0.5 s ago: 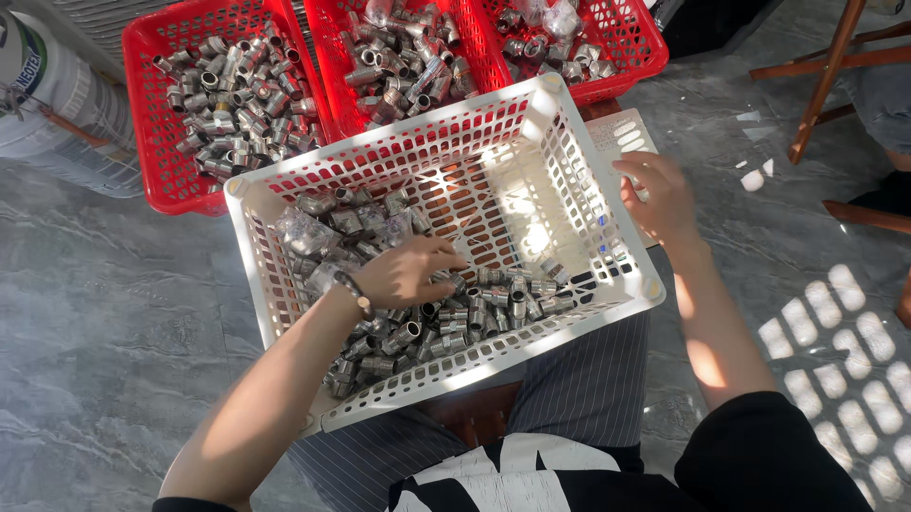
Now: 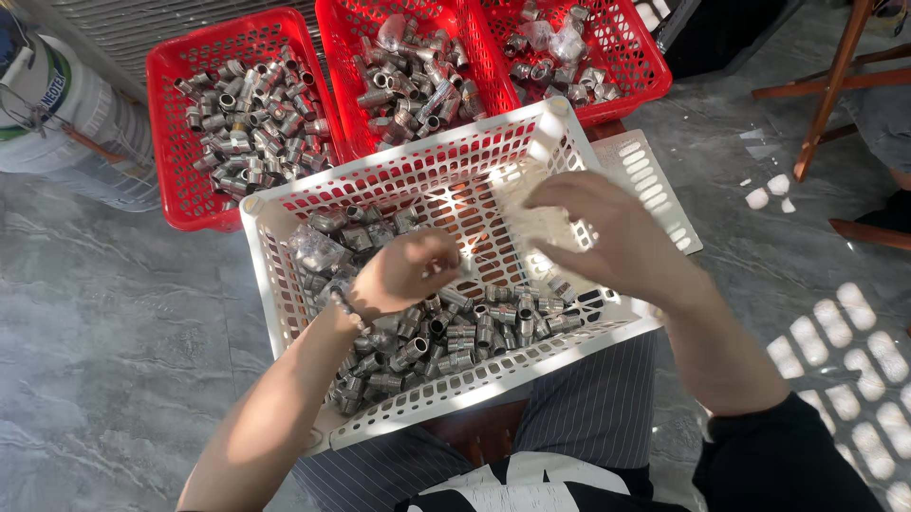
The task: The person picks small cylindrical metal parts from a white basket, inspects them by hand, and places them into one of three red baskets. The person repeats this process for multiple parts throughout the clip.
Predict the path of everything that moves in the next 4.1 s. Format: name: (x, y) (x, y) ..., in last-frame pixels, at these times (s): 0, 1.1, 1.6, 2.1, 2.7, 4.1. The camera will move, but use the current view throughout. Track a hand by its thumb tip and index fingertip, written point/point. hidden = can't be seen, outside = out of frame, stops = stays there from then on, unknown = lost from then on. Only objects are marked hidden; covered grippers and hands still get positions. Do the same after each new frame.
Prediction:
small cylindrical metal fitting: (458, 265) (437, 235) (438, 247) (438, 216) (422, 219) hidden
left hand: (458, 277)/(452, 273) (433, 242)/(435, 209) (450, 247)/(448, 232) (430, 235)/(425, 205) (419, 223)/(414, 198) (391, 223)/(387, 193)
right hand: (537, 231)/(529, 197) (439, 247)/(446, 223) (448, 242)/(450, 225) (452, 225)/(451, 200) (463, 247)/(464, 219) (631, 260)/(619, 259)

